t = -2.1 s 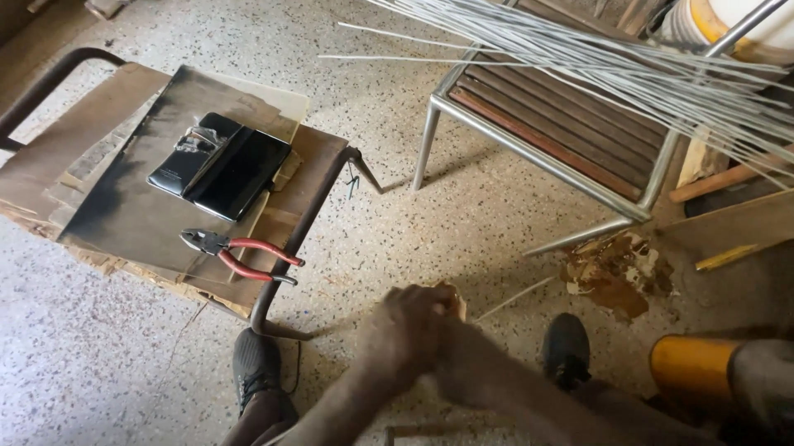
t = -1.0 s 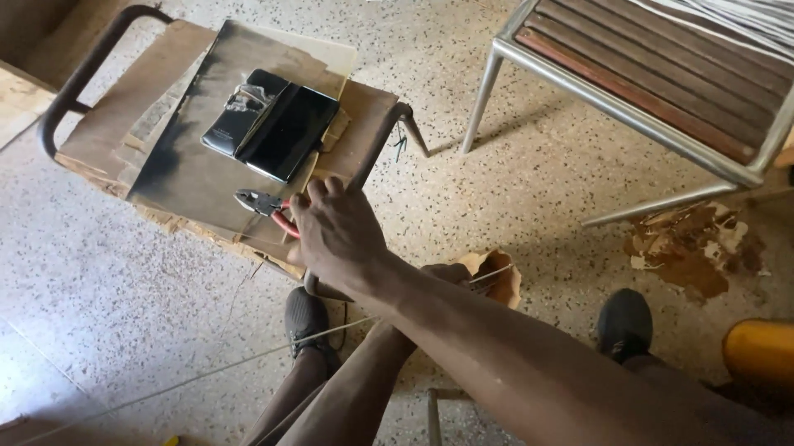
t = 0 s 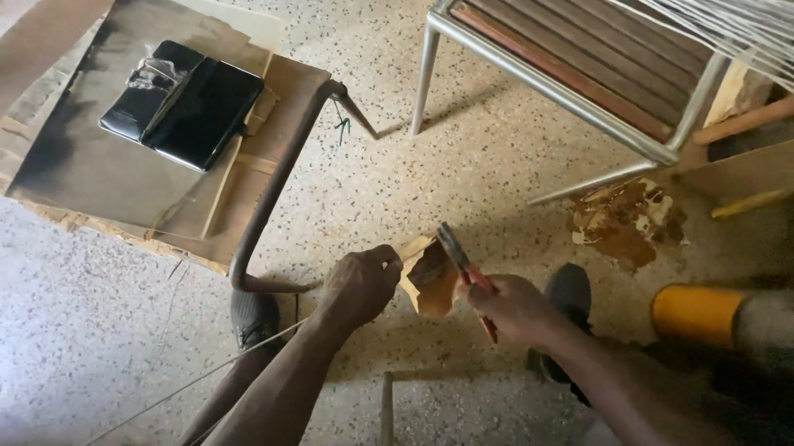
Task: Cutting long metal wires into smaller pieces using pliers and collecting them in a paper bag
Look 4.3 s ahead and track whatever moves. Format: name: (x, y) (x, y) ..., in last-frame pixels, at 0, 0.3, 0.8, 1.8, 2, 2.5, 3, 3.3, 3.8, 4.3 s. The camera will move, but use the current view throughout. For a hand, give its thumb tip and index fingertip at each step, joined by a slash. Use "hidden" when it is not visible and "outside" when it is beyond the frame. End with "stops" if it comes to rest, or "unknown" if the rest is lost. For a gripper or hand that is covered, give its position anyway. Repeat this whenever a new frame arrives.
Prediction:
red-handled pliers: (468, 273) (451, 274) (437, 276) (450, 274) (453, 269) (456, 263) (464, 256) (446, 273) (448, 267) (451, 264)
long metal wire: (288, 330) (286, 332) (284, 341) (293, 345) (292, 346) (270, 334) (281, 341) (290, 341) (288, 344) (301, 338)
left hand: (399, 260)/(398, 265) (395, 261)/(397, 267) (401, 262)/(404, 268) (408, 264)/(416, 262) (409, 263)/(409, 268) (399, 264)/(402, 262) (404, 257)/(411, 260) (411, 258)/(417, 262) (407, 261)/(419, 252) (408, 262)/(417, 259)
right hand: (474, 287)/(481, 321) (460, 291)/(463, 299) (444, 300)/(449, 293) (450, 296)/(458, 313) (453, 289)/(465, 313) (450, 278)/(464, 311) (461, 273)/(464, 284) (446, 291)/(451, 293) (453, 286)/(453, 287) (447, 295)/(460, 312)

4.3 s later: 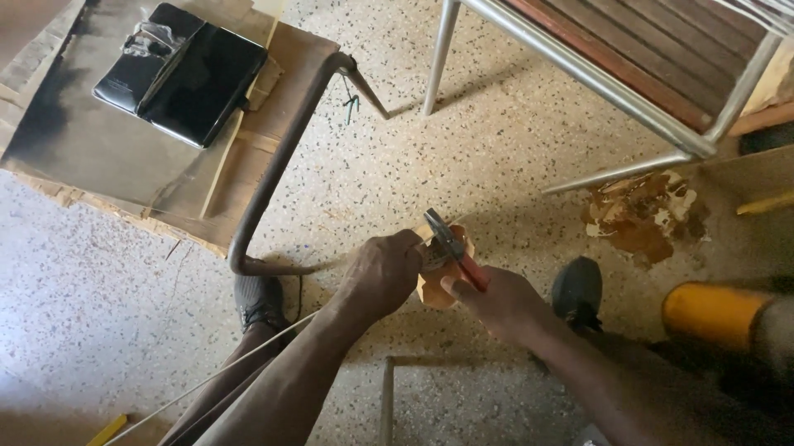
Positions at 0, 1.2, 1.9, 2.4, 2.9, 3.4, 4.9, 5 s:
red-handled pliers: (458, 253) (460, 246) (464, 246) (472, 244) (459, 247) (451, 254) (469, 238) (470, 237)
long metal wire: (300, 322) (292, 307) (305, 303) (291, 319) (282, 328) (282, 332) (303, 328) (301, 328)
right hand: (452, 284)/(466, 302) (464, 277)/(461, 266) (458, 267)/(462, 267) (468, 270)/(472, 292) (464, 275)/(459, 269) (452, 276)/(456, 271) (464, 260)/(470, 273) (466, 262)/(470, 270)

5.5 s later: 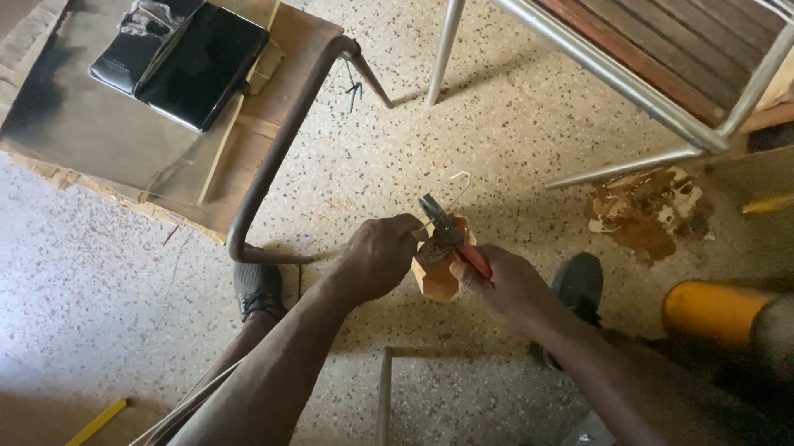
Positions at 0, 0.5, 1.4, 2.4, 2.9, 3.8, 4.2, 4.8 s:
long metal wire: (303, 318) (305, 314) (310, 305) (314, 302) (309, 302) (326, 296) (329, 295) (333, 298)
left hand: (410, 243)/(423, 237) (410, 236)/(421, 231) (412, 228)/(419, 231) (416, 230)/(416, 239) (417, 226)/(423, 234) (419, 227)/(427, 225) (420, 226)/(430, 221) (422, 232)/(434, 227)
right hand: (454, 264)/(460, 259) (450, 264)/(457, 265) (460, 261)/(461, 267) (466, 243)/(458, 284) (463, 239)/(468, 289) (465, 252)/(467, 263) (453, 267)/(462, 268) (450, 261)/(462, 278)

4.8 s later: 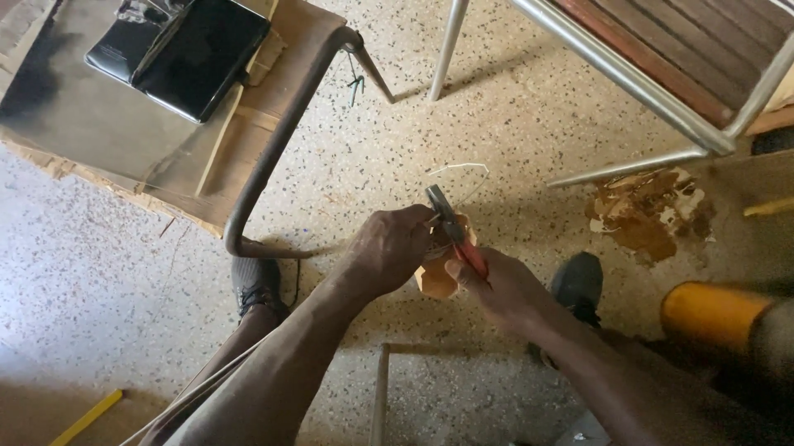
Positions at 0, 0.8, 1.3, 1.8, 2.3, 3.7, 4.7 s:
red-handled pliers: (458, 237) (464, 237) (470, 229) (471, 227) (457, 238) (467, 235) (458, 237)
long metal wire: (333, 294) (341, 273) (346, 274) (347, 272) (347, 273) (424, 220) (425, 220)
right hand: (451, 258)/(463, 276) (451, 254)/(460, 288) (464, 252)/(469, 275) (465, 250)/(462, 241) (455, 263)/(459, 264) (450, 245)/(471, 285) (456, 260)/(460, 261)

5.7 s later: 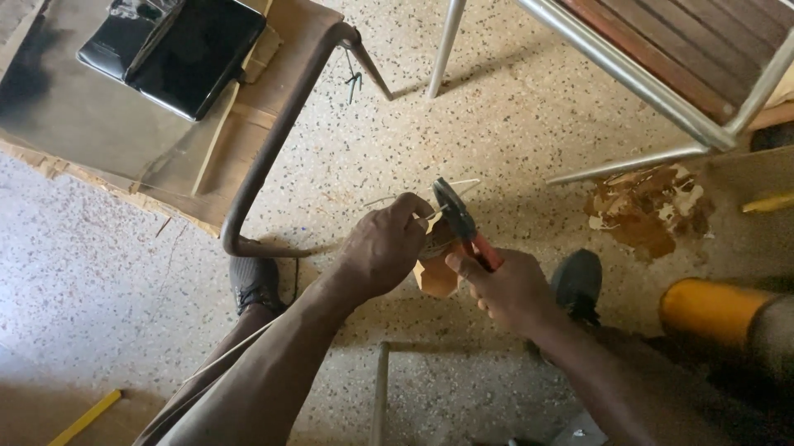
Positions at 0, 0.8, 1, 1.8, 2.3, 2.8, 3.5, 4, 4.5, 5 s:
left hand: (420, 222)/(430, 218) (413, 223)/(422, 224) (411, 223)/(423, 226) (407, 244)/(407, 251) (425, 218)/(432, 214) (418, 220)/(425, 220) (421, 227)/(424, 236) (422, 215)/(425, 218) (414, 216)/(423, 213) (415, 222)/(426, 220)
right hand: (458, 260)/(471, 287) (469, 252)/(470, 254) (463, 253)/(468, 246) (455, 259)/(467, 286) (465, 257)/(472, 279) (457, 255)/(460, 252) (455, 262)/(472, 282) (466, 253)/(472, 273) (471, 244)/(471, 271) (458, 258)/(462, 247)

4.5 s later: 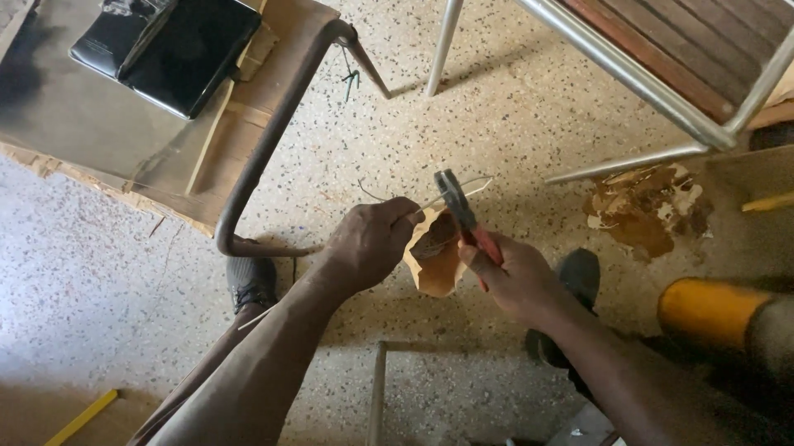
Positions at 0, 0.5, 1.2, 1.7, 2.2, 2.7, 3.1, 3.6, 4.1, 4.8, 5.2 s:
red-handled pliers: (466, 224) (453, 233) (458, 236) (462, 229) (450, 237) (449, 236) (460, 225) (467, 224) (468, 218) (450, 232) (453, 235)
right hand: (467, 243)/(468, 270) (455, 257)/(459, 246) (450, 261)/(462, 287) (459, 251)/(457, 265) (450, 257)/(457, 266) (448, 267)/(457, 247) (450, 258)/(463, 275) (455, 255)/(464, 276) (468, 254)/(468, 264) (455, 258)/(457, 250) (444, 258)/(459, 284)

